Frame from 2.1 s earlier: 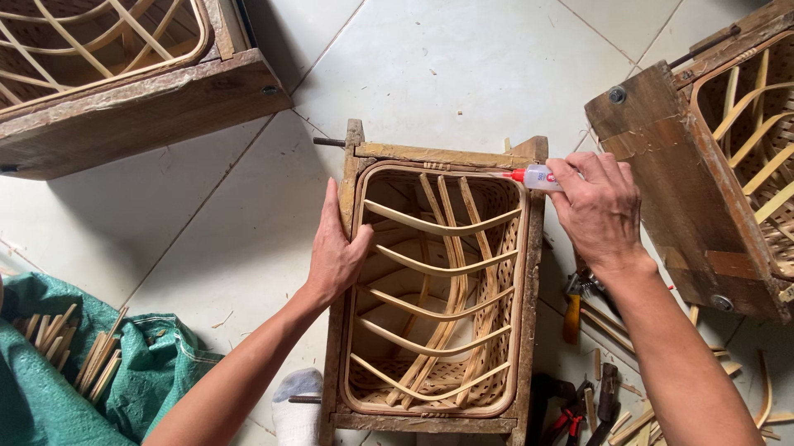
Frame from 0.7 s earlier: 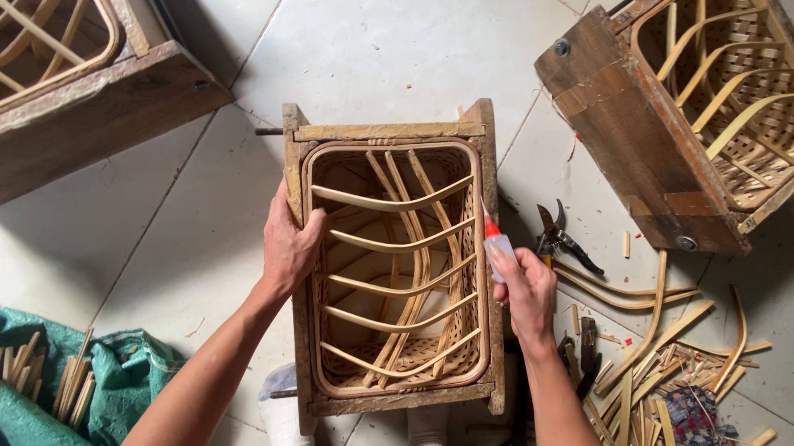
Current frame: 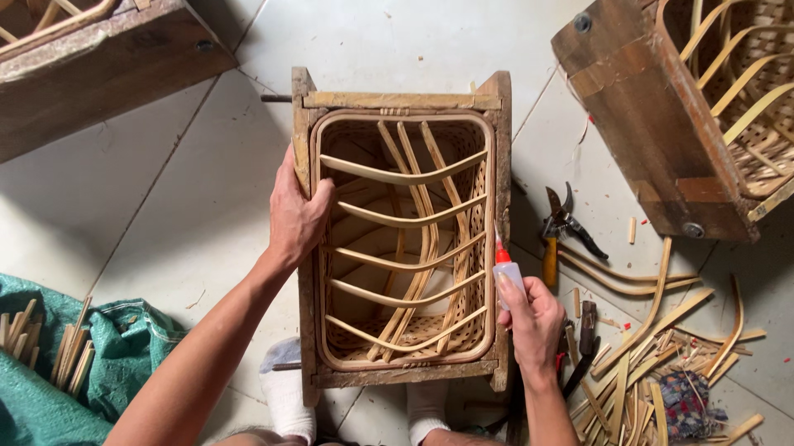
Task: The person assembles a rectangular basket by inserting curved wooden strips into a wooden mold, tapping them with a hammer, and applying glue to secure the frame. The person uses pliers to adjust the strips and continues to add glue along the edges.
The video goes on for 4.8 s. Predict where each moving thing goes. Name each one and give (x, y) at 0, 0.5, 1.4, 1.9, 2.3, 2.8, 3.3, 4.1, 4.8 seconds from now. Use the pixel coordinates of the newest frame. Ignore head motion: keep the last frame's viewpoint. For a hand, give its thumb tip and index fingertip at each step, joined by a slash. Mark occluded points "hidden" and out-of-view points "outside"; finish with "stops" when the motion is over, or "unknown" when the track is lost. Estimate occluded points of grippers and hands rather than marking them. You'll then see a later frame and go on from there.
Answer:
small glue bottle with red nozzle: (509, 280) (505, 309) (497, 367) (498, 382) (520, 405) (501, 363) (494, 364) (447, 368) (426, 371)
left hand: (323, 181)/(297, 132) (321, 180)/(294, 129) (318, 178)/(296, 131) (316, 179)/(290, 130) (308, 204)/(302, 172) (314, 360)/(300, 292) (310, 362)/(295, 294) (306, 368)/(290, 294) (307, 369)/(289, 295)
right hand: (506, 279)/(503, 285) (503, 310)/(499, 317) (494, 369)/(492, 381) (496, 384)/(491, 395) (507, 414)/(518, 392) (512, 378)/(511, 348) (509, 379)/(503, 347) (461, 384)/(451, 351) (441, 388)/(428, 353)

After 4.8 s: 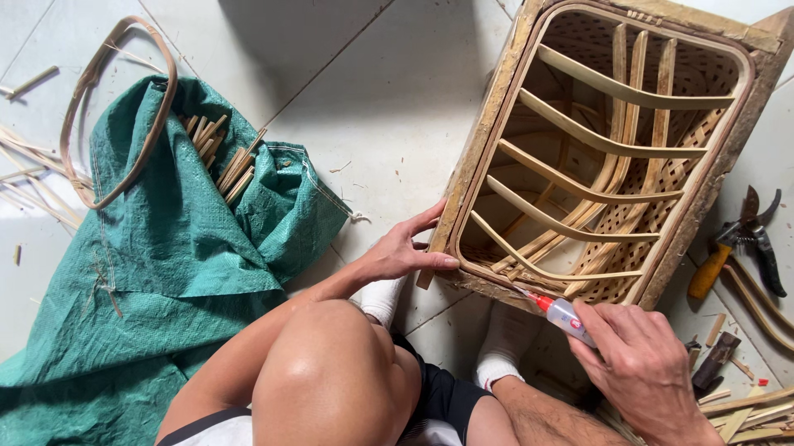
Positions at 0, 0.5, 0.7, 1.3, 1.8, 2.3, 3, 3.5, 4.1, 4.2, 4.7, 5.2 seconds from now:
small glue bottle with red nozzle: (566, 318) (539, 305) (537, 302) (540, 219) (490, 190) (507, 153) (534, 102) (549, 63) outside outside outside (680, 6)
left hand: (451, 264)/(447, 198) (450, 264)/(445, 200) (450, 262)/(444, 199) (446, 249)/(447, 208) (443, 242)/(446, 211) (446, 242)/(447, 209) (451, 240)/(450, 206) (453, 244)/(452, 209) stops
right hand: (573, 342)/(580, 302) (547, 325)/(553, 289) (544, 322)/(550, 286) (563, 224)/(550, 196) (514, 184)/(484, 166) (531, 143)/(505, 129) (557, 85)/(536, 74) (574, 42)/(550, 36) outside outside outside (685, 20)/outside

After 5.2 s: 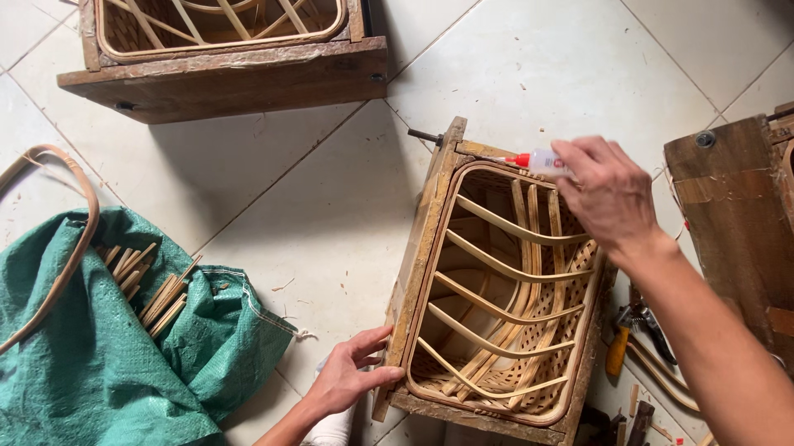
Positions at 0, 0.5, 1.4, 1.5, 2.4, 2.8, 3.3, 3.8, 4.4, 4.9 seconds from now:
small glue bottle with red nozzle: (547, 162) (541, 177) (569, 189) (568, 188) (594, 198) (623, 203) (639, 211) (617, 291) (609, 286) (617, 268)
left hand: (397, 373)/(392, 327) (394, 373)/(389, 324) (393, 373)/(388, 325) (393, 373)/(388, 325) (388, 372)/(385, 324) (385, 370)/(381, 325) (384, 368)/(378, 325) (380, 364)/(373, 324) (378, 367)/(372, 326) (379, 371)/(373, 328)
right hand: (553, 173)/(553, 152) (548, 192)/(551, 168) (577, 203)/(581, 179) (577, 204)/(581, 179) (601, 214)/(607, 188) (627, 217)/(636, 193) (639, 223)/(650, 202) (630, 289)/(611, 290) (620, 282)/(609, 288) (630, 266)/(607, 271)

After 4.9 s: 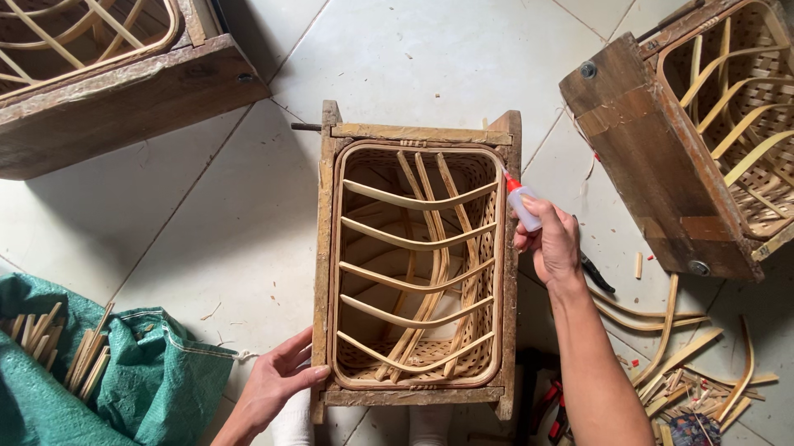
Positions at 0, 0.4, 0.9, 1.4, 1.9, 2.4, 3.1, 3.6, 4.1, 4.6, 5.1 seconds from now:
small glue bottle with red nozzle: (525, 207) (522, 259) (516, 250) (514, 290) (515, 341) (511, 364) (517, 409) (521, 378) (507, 385) (479, 384) (450, 382)
left hand: (322, 370)/(316, 328) (321, 366)/(314, 326) (321, 366)/(315, 326) (320, 362)/(315, 322) (320, 361)/(317, 320) (319, 360)/(314, 318) (316, 352)/(314, 313) (314, 351)/(312, 314) (316, 353)/(313, 314) (315, 355)/(313, 316) (317, 372)/(310, 313)
right hand: (534, 203)/(519, 212) (527, 258)/(520, 263) (519, 247)/(513, 258) (517, 289)/(511, 293) (516, 342)/(510, 341) (512, 361)/(505, 364) (503, 421)/(524, 390) (535, 393)/(527, 362) (520, 400)/(514, 368) (492, 402)/(486, 368) (465, 402)/(458, 365)

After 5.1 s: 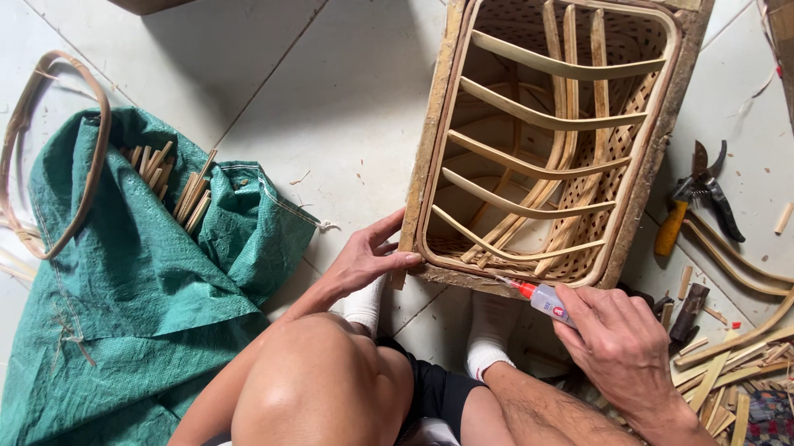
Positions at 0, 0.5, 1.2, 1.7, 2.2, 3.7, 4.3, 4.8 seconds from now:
small glue bottle with red nozzle: (550, 302) (527, 301) (501, 292) (493, 276) (458, 181) (480, 31) outside outside
right hand: (561, 325)/(565, 286) (536, 318)/(539, 282) (511, 310)/(511, 272) (506, 293)/(504, 258) (482, 173)/(450, 155) (495, 15)/(470, 3) outside outside

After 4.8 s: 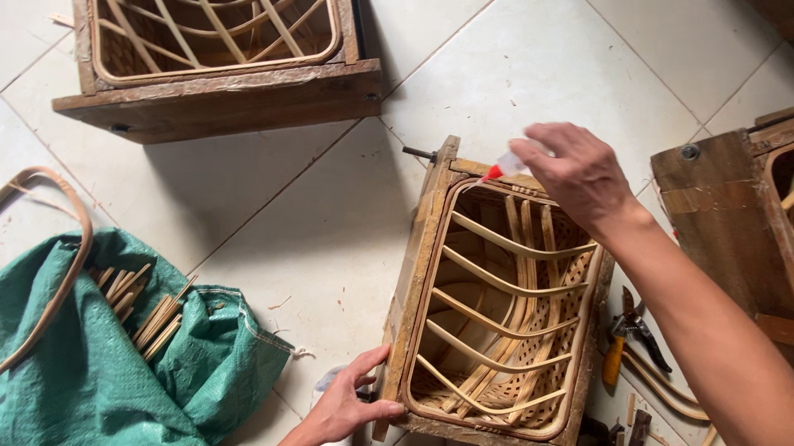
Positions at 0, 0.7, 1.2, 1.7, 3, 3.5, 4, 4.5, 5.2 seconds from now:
small glue bottle with red nozzle: (515, 162) (545, 199) (579, 219) (612, 225) (597, 311) (586, 344) (575, 395) (567, 412) (597, 393)
left hand: (399, 408)/(389, 348) (397, 407)/(387, 348) (395, 407)/(391, 347) (390, 405)/(385, 344) (379, 404)/(371, 347) (382, 402)/(372, 345) (381, 397)/(372, 338) (380, 393)/(372, 333) (381, 381)/(374, 327)
right hand: (527, 157)/(517, 145) (546, 214)/(550, 188) (586, 236)/(591, 208) (614, 240)/(622, 214) (605, 313)/(588, 317) (593, 344)/(575, 348) (581, 399)/(565, 400) (571, 412)/(556, 417) (583, 389)/(595, 391)

